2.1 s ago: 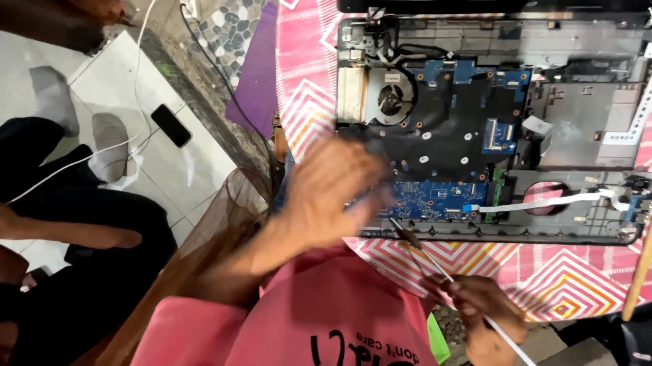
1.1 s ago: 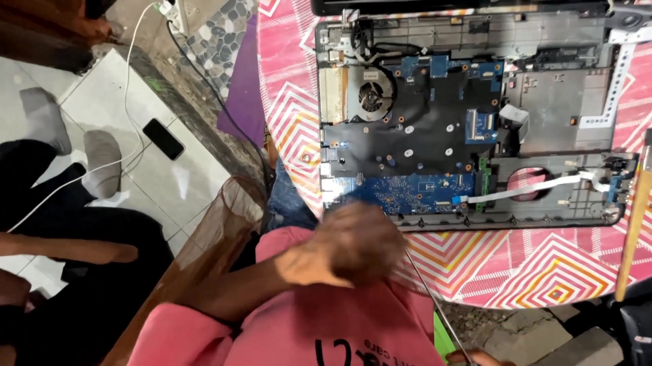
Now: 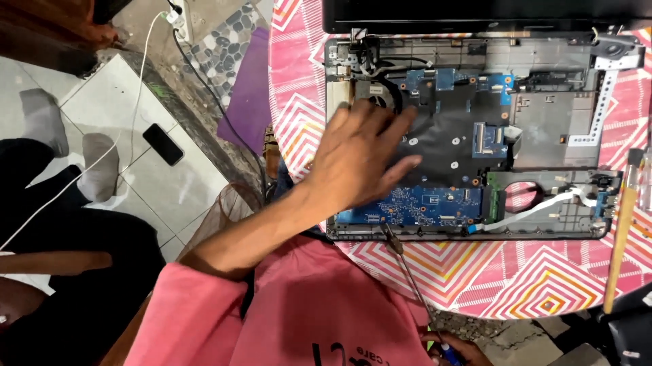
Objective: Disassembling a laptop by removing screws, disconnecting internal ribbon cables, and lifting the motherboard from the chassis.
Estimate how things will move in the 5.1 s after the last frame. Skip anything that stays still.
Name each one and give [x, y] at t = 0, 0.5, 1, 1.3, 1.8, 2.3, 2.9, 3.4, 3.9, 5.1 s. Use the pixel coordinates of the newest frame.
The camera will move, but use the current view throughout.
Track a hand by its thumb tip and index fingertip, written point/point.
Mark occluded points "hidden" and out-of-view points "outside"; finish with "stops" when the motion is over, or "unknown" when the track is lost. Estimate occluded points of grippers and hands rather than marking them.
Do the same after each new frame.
long screwdriver with blue and white handle: [424, 305] [420, 303] [435, 304] [438, 304] [441, 297] [476, 325] [486, 304] [483, 306] [483, 310] [461, 260]
blue laptop motherboard: [423, 148] [429, 152] [426, 149] [425, 151] [436, 154] [440, 154] [426, 148] [422, 150] [419, 147] [416, 146]
left hand: [417, 155]/[409, 109] [426, 138]/[419, 91] [433, 115]/[411, 78] [433, 114]/[410, 80] [440, 113]/[421, 78] [438, 114]/[416, 75] [420, 124]/[414, 86] [393, 122]/[412, 92] [396, 127]/[410, 107] [374, 119]/[366, 102]
right hand: [433, 357]/[423, 339] [431, 351]/[419, 335] [451, 360]/[441, 341] [456, 356]/[443, 338] [457, 351]/[447, 333] outside/[485, 357] [502, 357]/[489, 341] [512, 362]/[492, 346] [513, 357]/[508, 335] [496, 183]/[499, 173]

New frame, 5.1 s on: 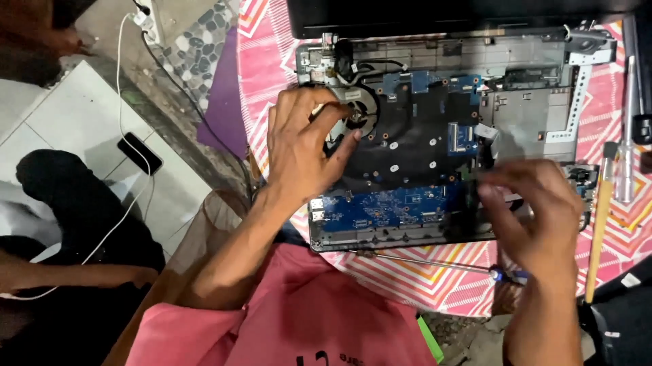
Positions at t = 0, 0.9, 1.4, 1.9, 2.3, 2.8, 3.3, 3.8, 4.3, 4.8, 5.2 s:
black display cable: [381, 64] [374, 57] [372, 62] [376, 59] [377, 46] [363, 74] [360, 75] [360, 74] [357, 68] hidden hidden
left hand: [357, 130]/[348, 114] [357, 137]/[351, 124] [356, 138]/[350, 127] [357, 141]/[353, 128] [359, 138]/[352, 129] [360, 135]/[352, 130] [359, 142]/[353, 129] [358, 140]/[351, 131] [355, 143]/[349, 131] [339, 130]/[331, 96] [351, 127]/[336, 86]
right hand: [481, 189]/[483, 179] [405, 67]/[404, 61] [406, 67]/[406, 63] [403, 64]/[404, 60] [387, 72]/[392, 67] [370, 86]/[366, 76] [374, 74]/[374, 69] [373, 72]/[374, 70] [372, 67]/[371, 65] [478, 127]/[475, 115] [485, 139]/[486, 123]

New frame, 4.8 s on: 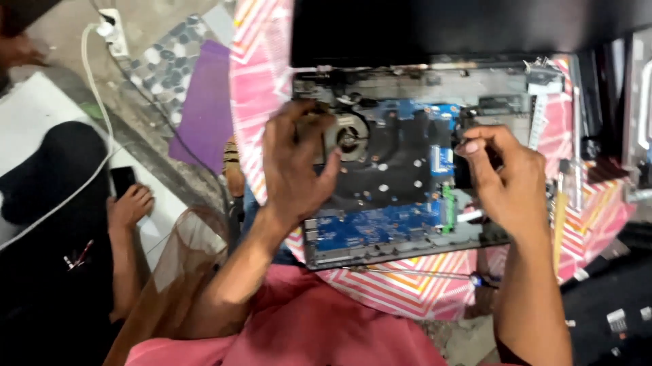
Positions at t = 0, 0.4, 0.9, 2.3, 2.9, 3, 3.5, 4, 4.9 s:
blue laptop motherboard: [389, 173] [392, 175] [398, 168] [485, 185] [459, 187] [455, 187] [435, 188] [423, 181] [430, 176]
left hand: [340, 150]/[334, 118] [351, 146]/[339, 108] [335, 134]/[335, 108] [316, 125]/[317, 108] [333, 131]/[318, 103] [334, 130]/[319, 102] [345, 128]/[324, 99] [329, 132]/[312, 93] [337, 133]/[328, 117]
right hand: [470, 147]/[467, 135] [475, 157]/[476, 142] [472, 162]/[484, 144] [565, 185]/[569, 151] [531, 189]/[529, 162] [527, 189]/[524, 161] [515, 181]/[509, 161] [482, 181]/[492, 157] [480, 179]/[500, 153]

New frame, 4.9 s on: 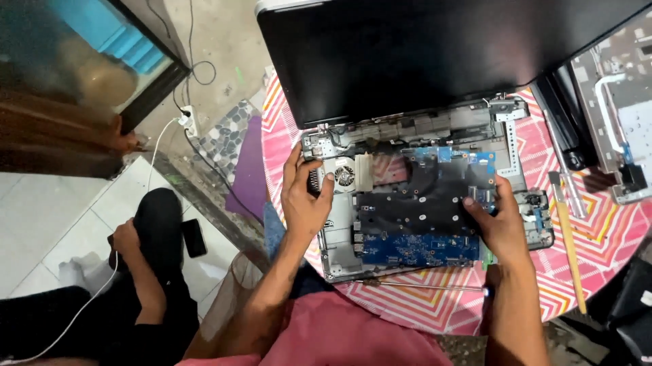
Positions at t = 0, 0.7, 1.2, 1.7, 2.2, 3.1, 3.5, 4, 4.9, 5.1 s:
blue laptop motherboard: [428, 205] [424, 205] [424, 202] [421, 206] [423, 201] [424, 204] [431, 205] [529, 207] [472, 190] [450, 194]
silver cooling fan: [342, 175] [334, 173] [312, 178] [337, 207] [334, 202] [275, 167] [281, 165] stops
left hand: [331, 177]/[323, 166] [331, 179]/[317, 182] [318, 183]/[315, 187] [344, 222]/[339, 228] [339, 220]/[325, 180] [293, 188]/[276, 167] [348, 245]/[346, 244] [346, 245]/[348, 243] stops
right hand: [465, 202]/[480, 177] [466, 204]/[476, 177] [464, 195]/[478, 175] [459, 197]/[471, 175] [464, 198]/[477, 173] [469, 198]/[480, 174] [485, 200]/[493, 178] [610, 229]/[645, 191] [513, 184]/[524, 124] [461, 200]/[462, 147]

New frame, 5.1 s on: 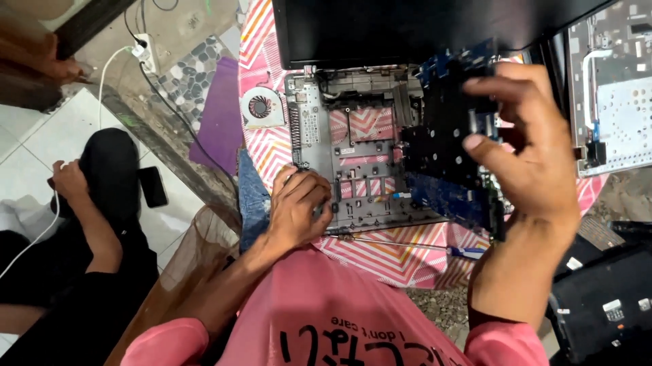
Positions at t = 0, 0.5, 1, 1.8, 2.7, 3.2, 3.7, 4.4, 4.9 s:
long screwdriver with blue and white handle: [420, 246] [420, 246] [420, 246] [420, 246] [420, 246] [420, 246] [420, 246] [479, 268] [522, 259]
blue laptop motherboard: [453, 142] [348, 162] [328, 158] [363, 155] [367, 169] stops
left hand: [327, 201]/[328, 201] [299, 202]/[312, 159] [290, 188]/[283, 176] [316, 181]/[313, 147] [312, 185]/[298, 194] [357, 191]/[356, 159] [364, 192]/[362, 154] [342, 186]/[349, 160] [344, 184]/[344, 168]
right hand: [468, 148]/[475, 88] [329, 162]/[329, 122] [317, 160]/[310, 143] [471, 173]/[454, 157] [468, 165]/[453, 159] [474, 167]/[458, 167] [469, 222]/[478, 221] [541, 299]/[560, 277] unknown

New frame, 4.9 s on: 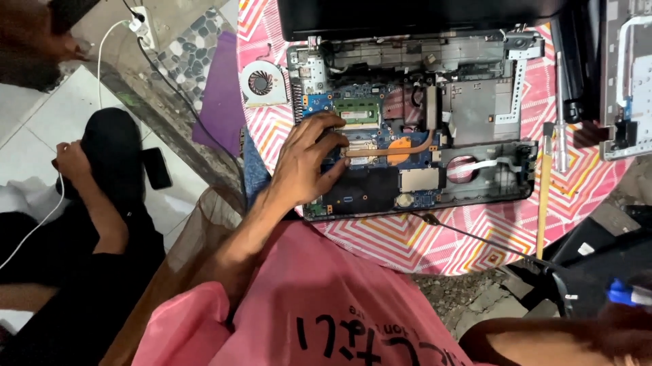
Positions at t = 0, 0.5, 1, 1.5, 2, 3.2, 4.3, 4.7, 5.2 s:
long screwdriver with blue and white handle: [536, 238] [598, 227] outside hidden hidden outside hidden hidden outside
left hand: [346, 162]/[345, 145] [365, 162]/[365, 147] [404, 139]/[413, 129] [410, 147]/[408, 143] [413, 142]/[409, 141] [407, 143]/[406, 143] [411, 144]/[405, 145] [425, 146]/[427, 134] [442, 136]/[448, 137]

